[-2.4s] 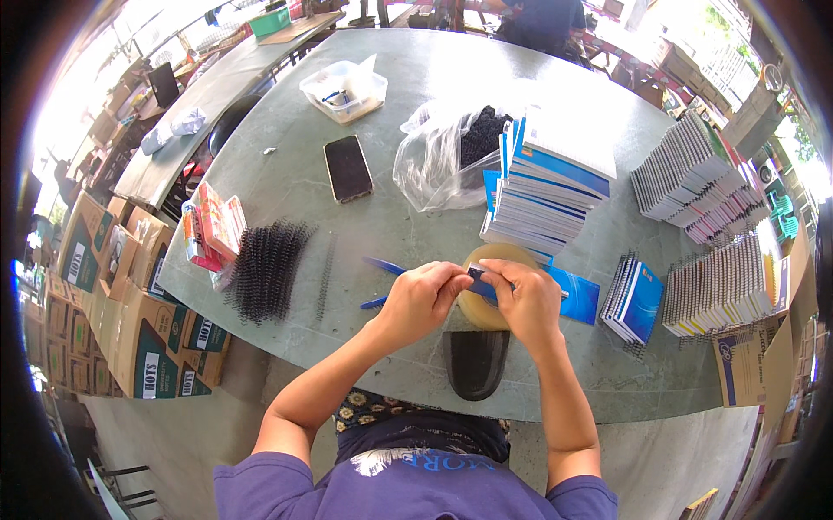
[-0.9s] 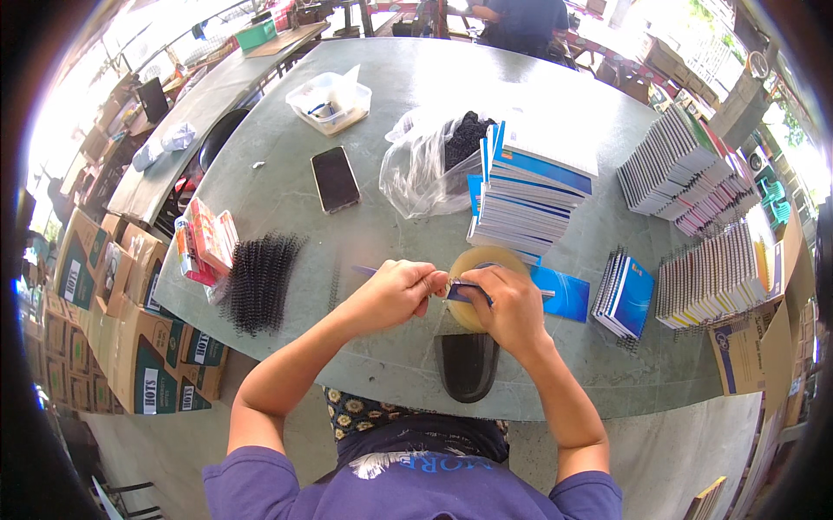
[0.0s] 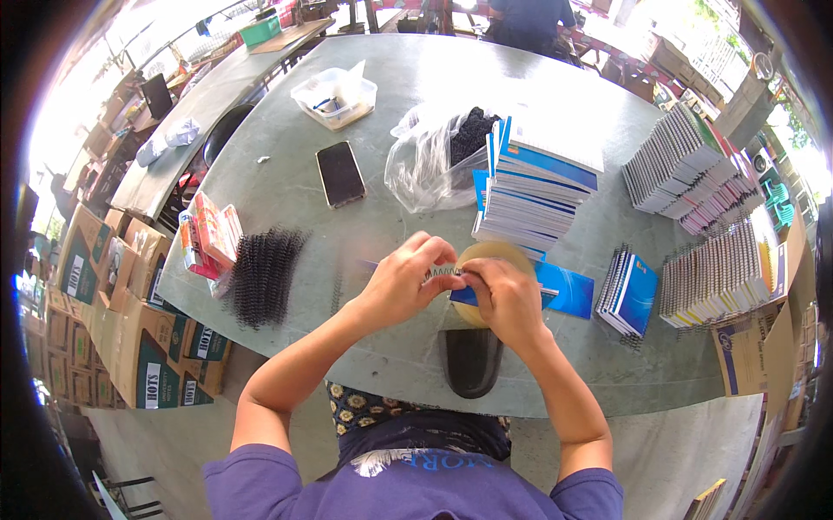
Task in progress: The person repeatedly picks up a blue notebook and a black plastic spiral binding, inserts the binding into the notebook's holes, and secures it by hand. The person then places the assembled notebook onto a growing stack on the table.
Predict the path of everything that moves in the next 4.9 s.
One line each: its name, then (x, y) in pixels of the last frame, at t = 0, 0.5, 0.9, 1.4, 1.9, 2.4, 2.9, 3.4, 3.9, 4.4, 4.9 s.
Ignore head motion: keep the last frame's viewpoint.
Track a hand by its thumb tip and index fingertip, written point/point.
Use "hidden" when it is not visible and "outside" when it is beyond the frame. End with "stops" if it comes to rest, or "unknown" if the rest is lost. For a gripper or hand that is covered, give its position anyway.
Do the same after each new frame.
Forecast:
black rubber sole piece: (470, 363) (469, 368) (441, 266) (458, 260) (491, 270) (470, 372) (451, 373) stops
blue notebook: (501, 294) (502, 284) (506, 290) (505, 295) (506, 296) (499, 284) (507, 278) (488, 274) (522, 292) (645, 292) (644, 296)
blue notebook: (556, 138) (556, 138) (556, 138) (556, 138) (556, 138) (556, 138) (556, 138) (556, 138) (556, 138) (556, 138) (565, 184)
black spiral binding coil: (439, 272) (442, 253) (478, 274) (491, 280) (505, 294) (489, 279) (494, 271) (485, 269) (573, 277) (633, 282) (632, 286)
left hand: (450, 278)/(444, 264) (458, 357)/(458, 330) (432, 285)/(456, 258) (449, 280)/(470, 256) (460, 279)/(490, 250) (472, 354)/(490, 335) (512, 296)/(529, 274) (531, 302)/(537, 289) (539, 312)/(563, 290) (540, 185)/(546, 159) (525, 201)/(548, 181)
right hand: (472, 280)/(474, 266) (510, 292)/(515, 271) (505, 295)/(506, 282) (498, 302)/(499, 286) (499, 304)/(495, 284) (504, 301)/(502, 278) (516, 294)/(518, 285) (525, 296)/(524, 289) (544, 310)/(545, 299) (619, 319)/(626, 307) (534, 306)/(554, 286)

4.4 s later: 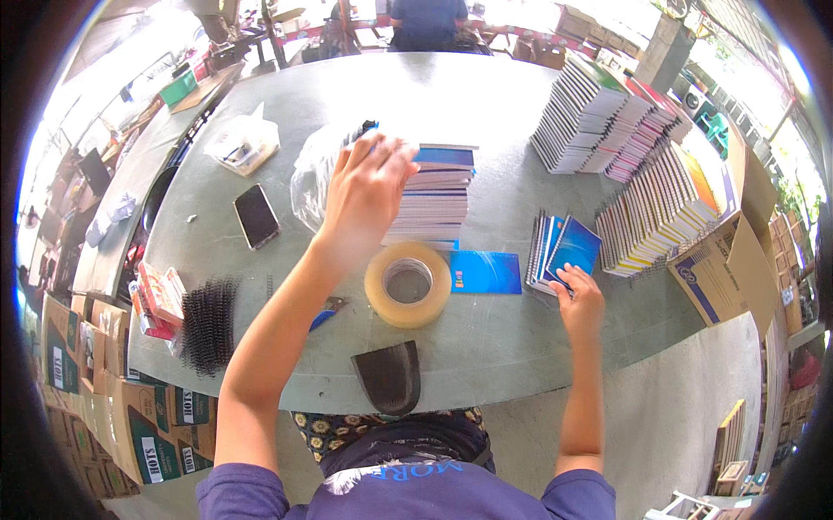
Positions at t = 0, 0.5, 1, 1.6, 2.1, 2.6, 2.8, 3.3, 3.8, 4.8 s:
blue notebook: (427, 130) (440, 171) (424, 134) (418, 277) (414, 287) (414, 267) (389, 269) (412, 284) (409, 290) (401, 286)
blue notebook cover sheet: (485, 273) (485, 276) (483, 278) (393, 276) (383, 273) (374, 266) (394, 227) hidden hidden hidden
left hand: (414, 179)/(414, 152) (403, 198)/(420, 173) (392, 150)/(404, 137) (373, 306)/(374, 289) (363, 310)/(374, 287) (364, 308)/(357, 287) (383, 290)/(381, 268) (398, 300)/(390, 275) (403, 307)/(396, 272) (376, 290)/(369, 278)
right hand: (554, 285)/(560, 271) (463, 296)/(480, 270) (478, 299)/(476, 284) (403, 309)/(397, 278) (393, 318)/(394, 283) (419, 296)/(414, 277) (440, 279)/(443, 250) (442, 290)/(457, 258) (419, 307)/(431, 275) (559, 257)/(582, 238)

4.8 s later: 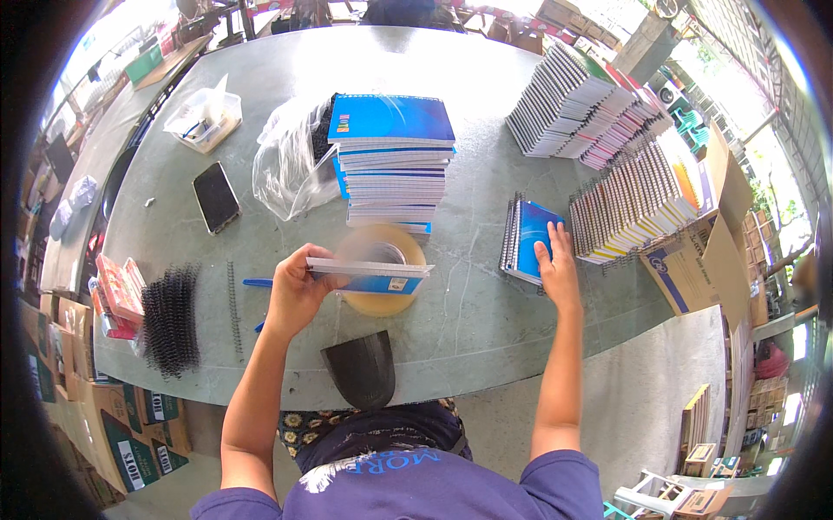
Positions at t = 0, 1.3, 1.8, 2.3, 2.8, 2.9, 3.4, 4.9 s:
black rubber sole piece: (362, 369) (362, 369) (362, 369) (362, 369) (362, 369) (362, 369) (365, 374) (352, 271)
blue notebook: (371, 274) (345, 281) (355, 277) (348, 285) (348, 289) (343, 289) (355, 282) (394, 282)
black spiral binding coil: (234, 309) (211, 282) (312, 284) (264, 326) (315, 273) (314, 280) (292, 266) (392, 278)
left hand: (344, 278)/(336, 265) (234, 278)/(230, 272) (330, 282)/(325, 274) (325, 281)/(320, 270) (322, 283)/(315, 266) (324, 284)/(315, 273) (376, 366)/(354, 339) (343, 287)/(364, 258)
right hand: (534, 244)/(556, 224) (344, 268)/(344, 251) (342, 274)/(347, 260) (346, 275)/(343, 260) (340, 270)/(339, 259) (342, 274)/(343, 264) (375, 273)/(377, 255) (387, 292)/(382, 275)

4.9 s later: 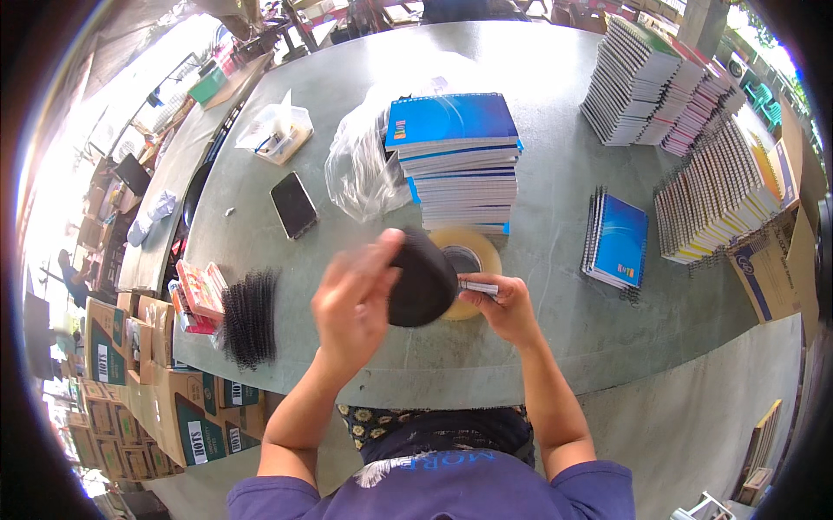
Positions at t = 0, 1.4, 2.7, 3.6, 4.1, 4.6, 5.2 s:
black rubber sole piece: (415, 278) (437, 383) stops
blue notebook: (466, 286) (452, 283) (614, 231) (603, 236) stops
blue notebook: (452, 118) (452, 118) (452, 118) (438, 118) (428, 239) (443, 272) (470, 285)
black spiral binding coil: (465, 282) (434, 281) (639, 243) hidden hidden hidden hidden
left hand: (410, 293)/(428, 264) (475, 295)/(485, 279) (619, 283)/(631, 256) (539, 295)/(542, 270) (394, 264)/(393, 232) (361, 277)/(357, 269) (282, 284)/(274, 270)
right hand: (460, 296)/(456, 279) (478, 290)/(479, 279) (662, 244)/(641, 235) (493, 148)/(491, 110) (480, 231)/(485, 199) (449, 275)/(444, 260) (473, 269)/(472, 259)

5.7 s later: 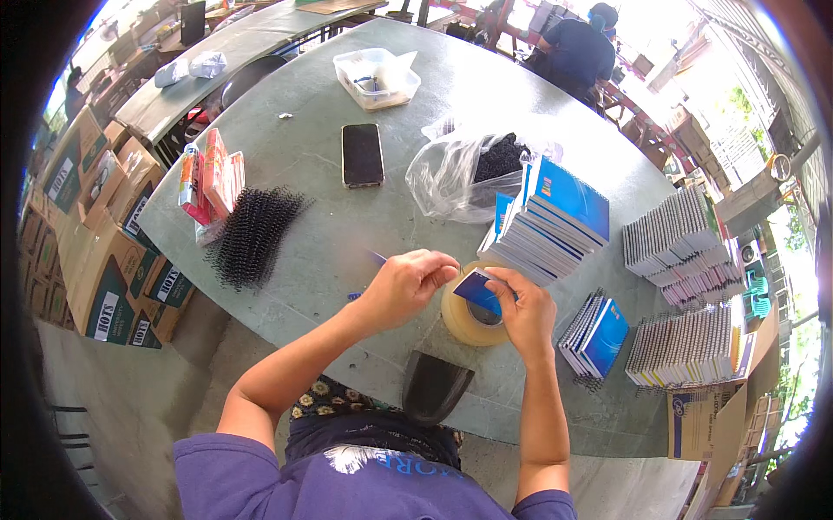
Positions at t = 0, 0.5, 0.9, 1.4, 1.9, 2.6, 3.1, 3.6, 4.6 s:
black rubber sole piece: (433, 386) (433, 386) (433, 386) (438, 391) (462, 261) (498, 289) (480, 332) (448, 379) (429, 371)
blue notebook: (485, 291) (485, 299) (485, 297) (479, 299) (490, 306) (494, 310) (474, 302) (469, 302) (476, 294)
black spiral binding coil: (416, 264) (406, 266) (444, 273) (430, 268) (459, 283) (482, 296) (455, 290) (449, 285) (454, 271)
left hand: (451, 276)/(452, 266) (472, 275)/(465, 266) (451, 273)/(447, 259) (440, 367)/(438, 346) (448, 278)/(480, 257) (470, 274)/(487, 240) (469, 312)/(497, 296) (453, 366)/(471, 348) (514, 328)/(529, 319)
right hand: (488, 282)/(491, 272) (490, 291)/(486, 279) (481, 279)/(486, 272) (486, 292)/(495, 277) (508, 310)/(511, 300) (501, 316)/(509, 303) (484, 320)/(488, 300) (487, 319)/(488, 299) (492, 321)/(493, 307)

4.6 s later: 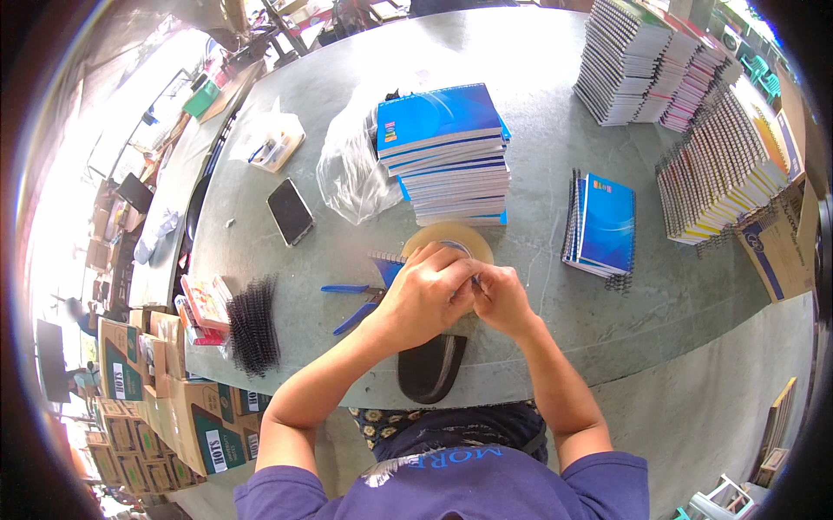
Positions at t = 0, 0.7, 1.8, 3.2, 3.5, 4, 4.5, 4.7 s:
blue notebook: (419, 274) (507, 258) (608, 225) stops
blue notebook: (437, 116) (437, 116) (438, 122) (421, 274) (416, 269) (419, 274) (415, 279) (418, 281)
black spiral binding coil: (404, 260) hidden (582, 221) stops
black spiral binding coil: hidden hidden hidden hidden (256, 292) (375, 272) (368, 274) (371, 283)
left hand: (470, 286)/(480, 268) (483, 296)/(489, 259) (382, 341)/(381, 330) (282, 311)/(275, 318) (278, 304)/(267, 296) (378, 285)/(378, 277) (378, 273)/(368, 266) (381, 282)/(372, 263)
right hand: (463, 285)/(454, 271) (528, 278)/(519, 245) (422, 163)/(407, 139) (431, 270)/(435, 262) (410, 268)/(409, 254) (416, 264)/(407, 256) (417, 267)/(402, 262) (418, 272)/(403, 264)

